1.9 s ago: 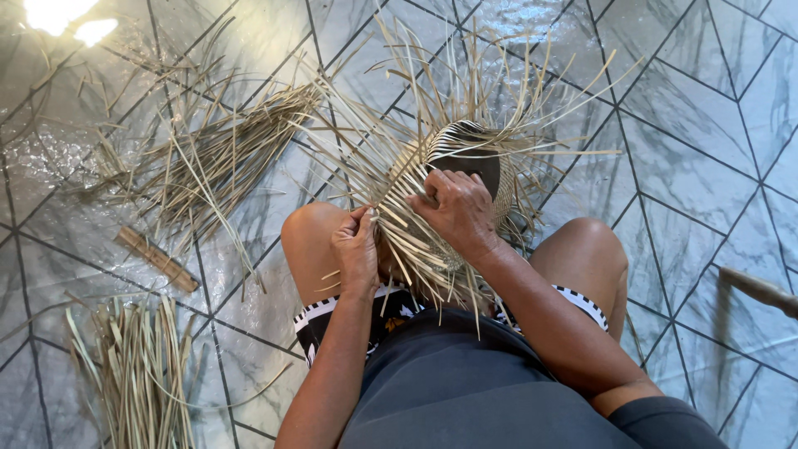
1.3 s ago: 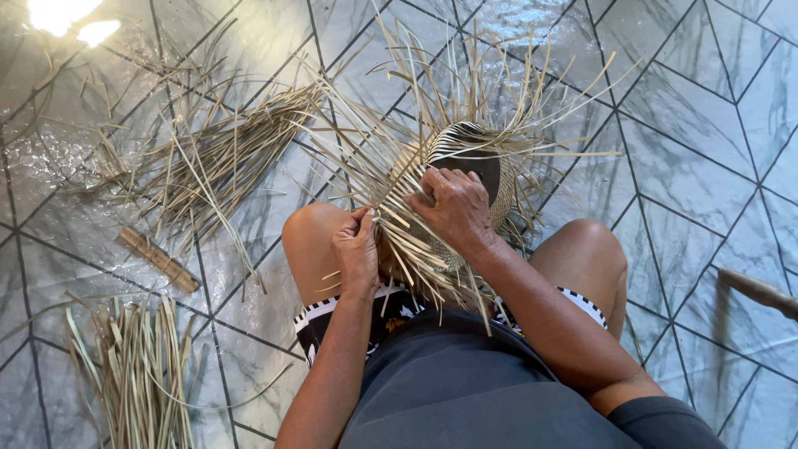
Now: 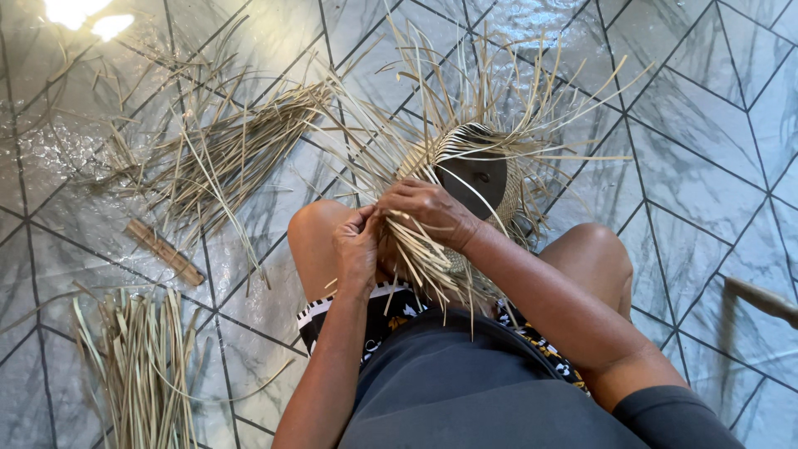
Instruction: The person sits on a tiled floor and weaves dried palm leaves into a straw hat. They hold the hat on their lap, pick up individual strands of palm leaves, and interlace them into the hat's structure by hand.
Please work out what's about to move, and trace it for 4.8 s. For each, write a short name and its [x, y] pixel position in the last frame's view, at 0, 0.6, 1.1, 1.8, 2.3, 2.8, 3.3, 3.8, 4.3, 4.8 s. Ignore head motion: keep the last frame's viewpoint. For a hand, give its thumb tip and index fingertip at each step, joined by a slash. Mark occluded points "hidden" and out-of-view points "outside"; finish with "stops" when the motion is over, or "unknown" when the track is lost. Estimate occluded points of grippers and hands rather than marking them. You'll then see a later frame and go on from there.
right hand: [384, 208]/[377, 211] [378, 204]/[376, 205] [397, 225]/[387, 221] [378, 195]/[377, 194] [398, 217]/[389, 213] [403, 208]/[390, 207] [383, 186]/[382, 181] [403, 218]/[393, 216] [399, 214]/[395, 216] [375, 178]/[378, 177]

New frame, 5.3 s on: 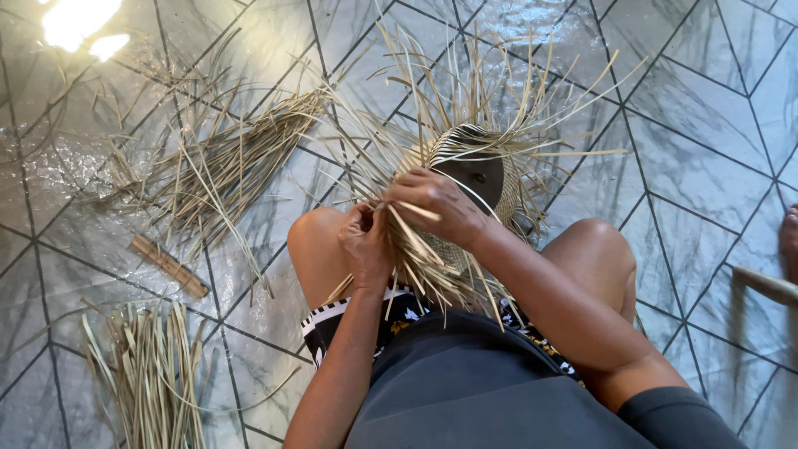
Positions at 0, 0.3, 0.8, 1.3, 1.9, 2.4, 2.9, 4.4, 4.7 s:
left hand: [383, 202]/[382, 204] [387, 201]/[386, 203] [385, 205]/[386, 211] [386, 199]/[381, 201] [390, 196]/[386, 202] [387, 198]/[384, 205] [404, 199]/[386, 192] [426, 219]/[374, 216] [420, 229]/[383, 216]
right hand: [392, 206]/[390, 205] [399, 214]/[395, 212] [378, 189]/[380, 193] [406, 184]/[409, 182] [415, 225]/[417, 222] [461, 249]/[466, 250] [507, 209]/[503, 193] [540, 354]/[514, 313] [531, 329]/[515, 294]

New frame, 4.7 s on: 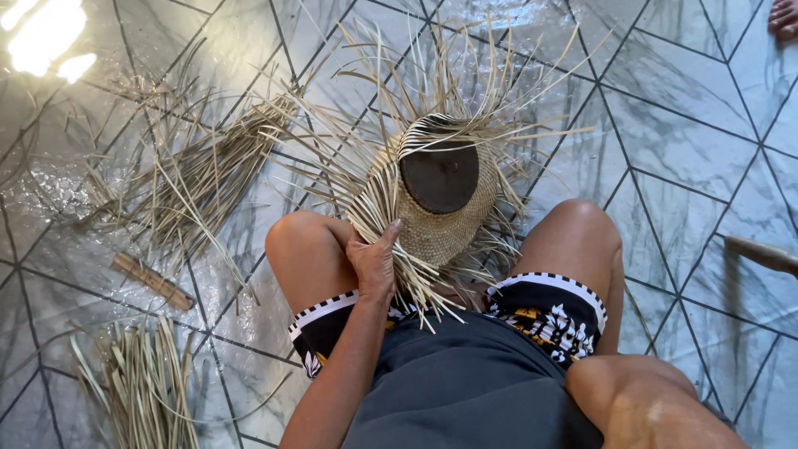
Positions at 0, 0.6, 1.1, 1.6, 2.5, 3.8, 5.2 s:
left hand: [395, 226]/[359, 217] [401, 220]/[375, 210] [401, 223]/[371, 216] [405, 228]/[378, 216] [450, 230]/[424, 217] [376, 116]/[389, 113] [373, 243]/[342, 228]
right hand: [496, 318]/[479, 283] [482, 241]/[480, 229] [458, 184]/[461, 194] [441, 163]/[449, 168] [445, 146]/[450, 155] [442, 149]/[446, 162] [445, 224]/[441, 199]

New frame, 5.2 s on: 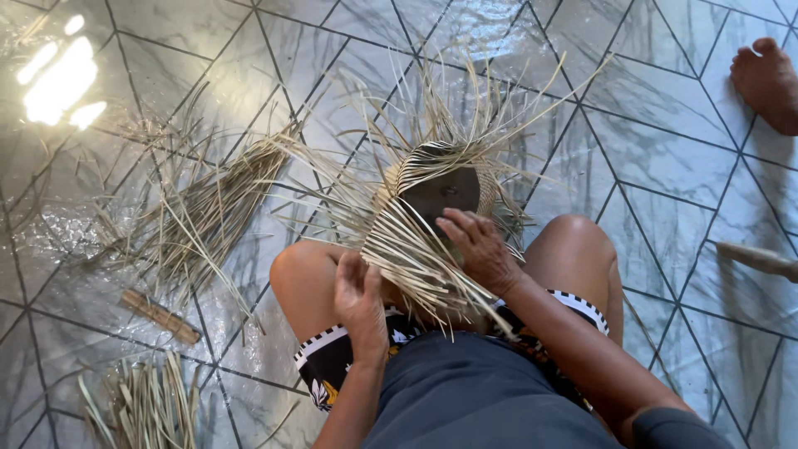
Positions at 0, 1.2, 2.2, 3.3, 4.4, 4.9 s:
left hand: [375, 263]/[344, 251] [395, 184]/[377, 188] [413, 259]/[395, 250] [412, 260]/[399, 249] [393, 186]/[383, 196] [380, 182]/[378, 192]
right hand: [444, 242]/[439, 217] [451, 293]/[443, 287] [485, 270]/[478, 278] [492, 245]/[501, 254] [418, 245]/[421, 237] [409, 184]/[406, 181]

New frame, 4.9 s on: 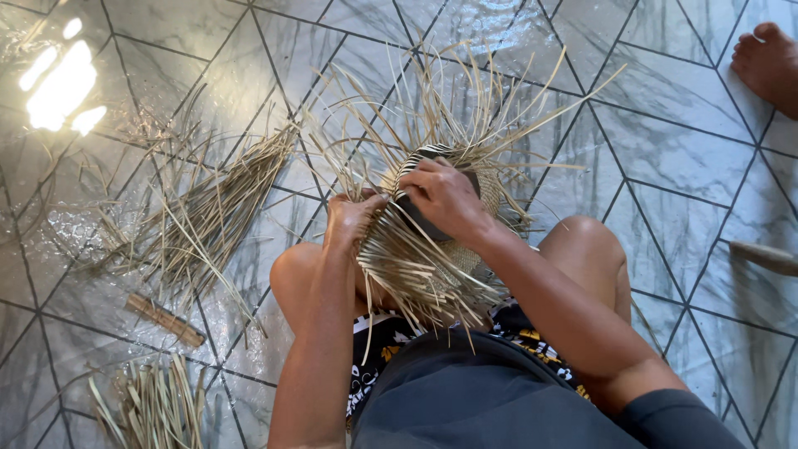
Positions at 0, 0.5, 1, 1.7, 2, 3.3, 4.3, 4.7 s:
left hand: [377, 191]/[376, 200] [389, 192]/[388, 199] [385, 197]/[381, 200] [354, 258]/[351, 265] [359, 241]/[362, 250] [350, 263]/[354, 258] [360, 269]/[349, 261] [365, 259]/[360, 254]
right hand: [406, 194]/[404, 191] [381, 190]/[376, 186] [369, 227]/[365, 226] [335, 303]/[323, 306] [337, 303]/[332, 306] [406, 231]/[393, 207] [340, 256]/[337, 256] [339, 257]/[338, 256]

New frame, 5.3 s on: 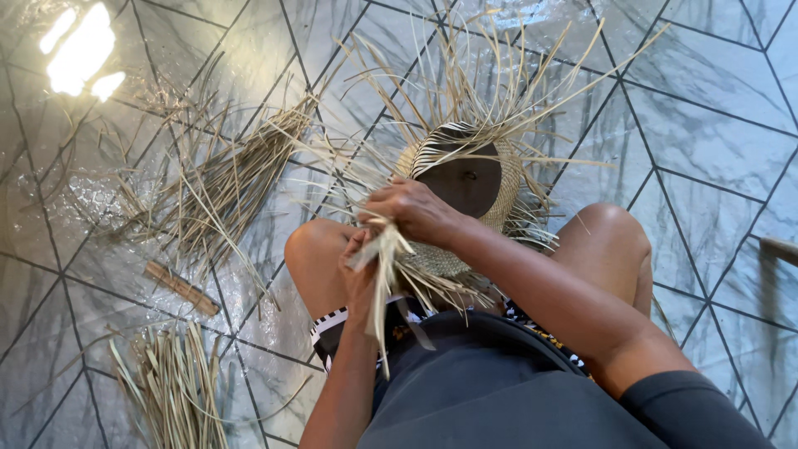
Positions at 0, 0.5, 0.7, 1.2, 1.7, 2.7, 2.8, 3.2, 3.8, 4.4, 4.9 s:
left hand: [371, 240]/[376, 237] [376, 254]/[374, 227] [382, 242]/[365, 231] [374, 223]/[378, 223] [378, 226]/[372, 218] [373, 211]/[378, 233] [373, 207]/[382, 225] [380, 199]/[379, 213] [375, 219]/[377, 231] [377, 217]/[377, 227] [388, 237]/[382, 221]
right hand: [364, 227]/[366, 227] [365, 227]/[374, 223] [372, 233]/[367, 225] [383, 234]/[380, 232] [356, 217]/[377, 205] [359, 215]/[379, 202] [364, 221]/[383, 211] [363, 224]/[369, 216] [388, 229]/[381, 215] [379, 207]/[380, 203] [359, 215]/[375, 208]

